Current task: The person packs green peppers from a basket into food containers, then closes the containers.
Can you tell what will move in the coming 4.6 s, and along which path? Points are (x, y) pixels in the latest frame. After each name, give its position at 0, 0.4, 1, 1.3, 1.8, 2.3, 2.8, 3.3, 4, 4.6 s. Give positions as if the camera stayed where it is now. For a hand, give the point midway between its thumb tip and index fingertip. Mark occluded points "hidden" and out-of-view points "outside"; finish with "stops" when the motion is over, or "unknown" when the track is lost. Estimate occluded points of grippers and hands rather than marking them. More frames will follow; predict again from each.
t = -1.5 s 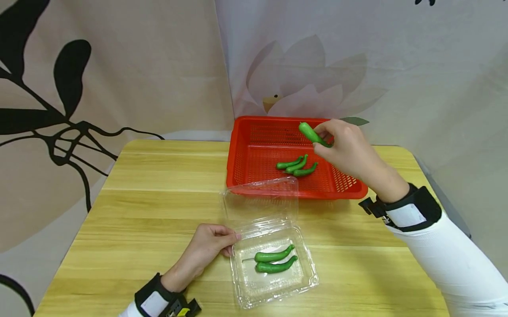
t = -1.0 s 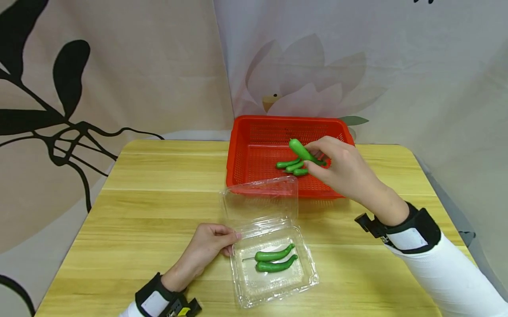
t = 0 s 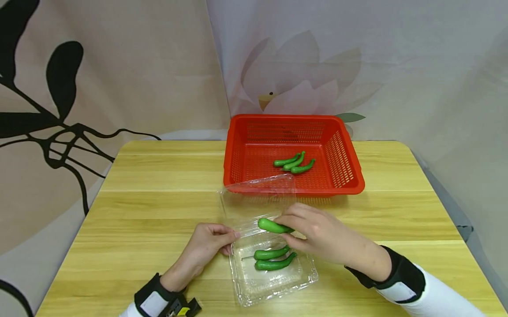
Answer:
green pepper: (275, 227) (269, 259) (271, 277) (272, 277) (273, 281) stops
right hand: (274, 230) (268, 262) (273, 282) (275, 281) (276, 282) (273, 275) (270, 251) (288, 191) (296, 143) (291, 145)

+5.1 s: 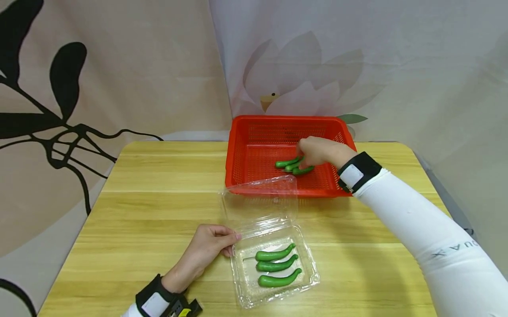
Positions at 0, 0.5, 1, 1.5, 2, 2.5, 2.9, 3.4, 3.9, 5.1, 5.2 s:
pair of green peppers: (298, 168) (298, 168) (294, 171) (293, 172) (293, 173) (293, 174) (295, 172) (295, 157) (303, 145) (311, 152) (311, 153)
right hand: (296, 166) (297, 170) (297, 174) (295, 175) (296, 176) (296, 177) (297, 176) (299, 162) (305, 152) (307, 160) (307, 162)

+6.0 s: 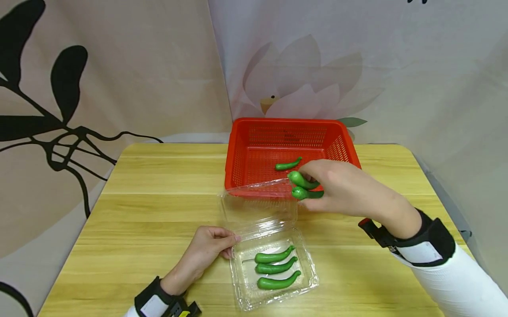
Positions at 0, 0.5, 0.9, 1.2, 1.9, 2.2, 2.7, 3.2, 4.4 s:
pair of green peppers: (306, 188) (290, 220) (280, 243) (273, 256) (270, 267) (269, 267) (270, 268) (275, 270) (275, 270)
right hand: (300, 195) (286, 226) (277, 247) (273, 259) (273, 269) (272, 269) (273, 275) (275, 276) (276, 221)

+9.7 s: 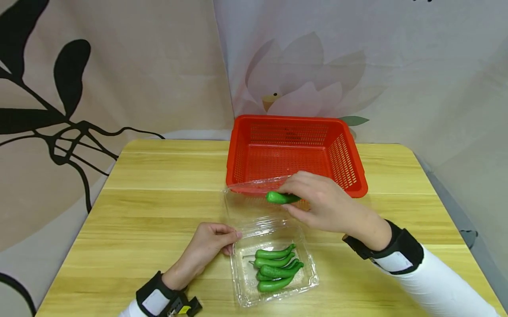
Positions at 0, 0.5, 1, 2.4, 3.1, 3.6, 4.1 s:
green pepper: (282, 198) (272, 231) (270, 252) (283, 251) stops
right hand: (278, 202) (268, 235) (267, 254) (280, 210) (292, 184) (298, 187) (305, 186)

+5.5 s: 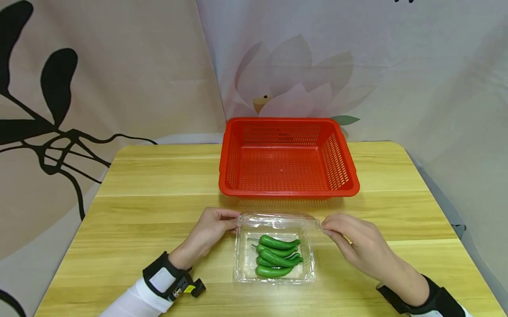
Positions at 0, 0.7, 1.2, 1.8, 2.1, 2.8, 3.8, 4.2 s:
left hand: (238, 220) (239, 215) (240, 215) (235, 236) (239, 247) (241, 253) stops
right hand: (320, 232) (323, 257) (322, 264) (320, 268) (319, 268) (318, 258) (313, 260) (313, 260)

